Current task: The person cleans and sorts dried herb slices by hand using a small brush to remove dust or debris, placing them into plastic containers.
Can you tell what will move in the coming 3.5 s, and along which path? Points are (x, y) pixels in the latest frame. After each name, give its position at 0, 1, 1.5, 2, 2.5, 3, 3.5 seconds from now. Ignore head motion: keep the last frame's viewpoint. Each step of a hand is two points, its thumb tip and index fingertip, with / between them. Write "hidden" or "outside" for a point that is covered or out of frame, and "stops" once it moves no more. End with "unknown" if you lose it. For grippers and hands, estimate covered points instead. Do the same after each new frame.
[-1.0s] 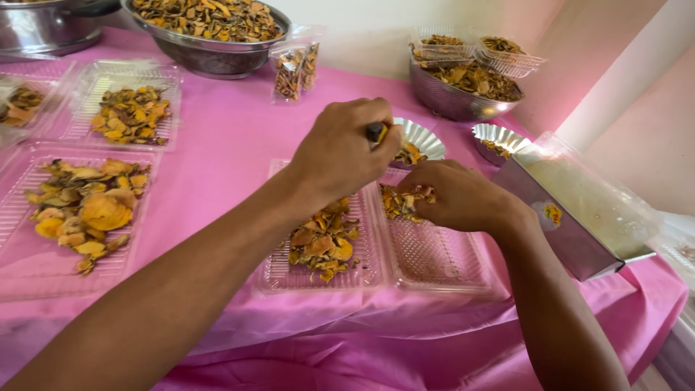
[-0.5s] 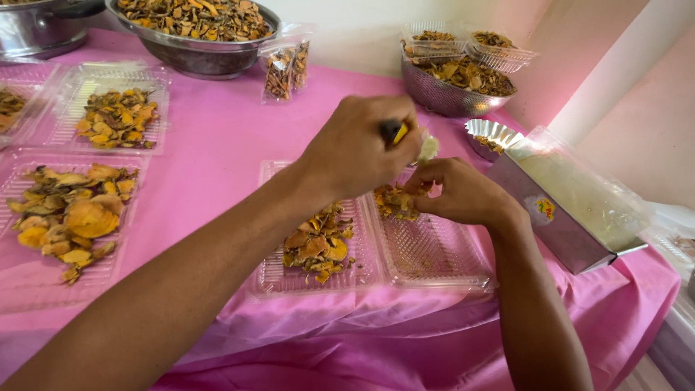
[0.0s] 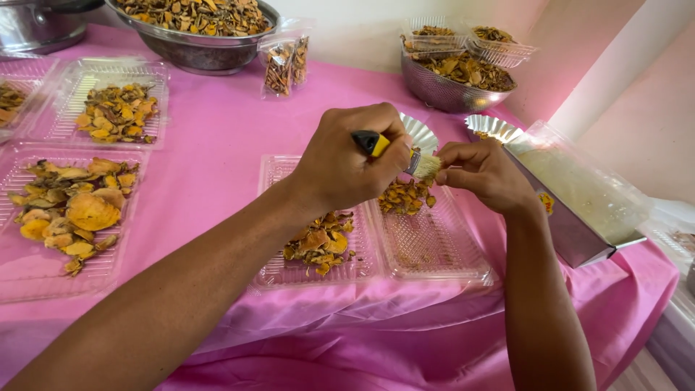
small brush with black and yellow handle: (395, 153) (410, 149) (404, 150) (398, 157) (411, 146) (392, 153) (383, 144)
small dried orange herb slice: (438, 168) (459, 135) (455, 137) (447, 139) (441, 135) (417, 132) hidden
left hand: (407, 140)/(392, 155) (422, 146)/(415, 152) (420, 140)/(410, 150) (416, 150)/(405, 165) (430, 145)/(421, 147) (413, 144)/(400, 150) (405, 132)/(391, 143)
right hand: (437, 177)/(432, 172) (456, 145)/(451, 136) (461, 143)/(452, 136) (462, 135)/(456, 134) (441, 140)/(443, 143) (422, 134)/(425, 126) (404, 181)/(399, 175)

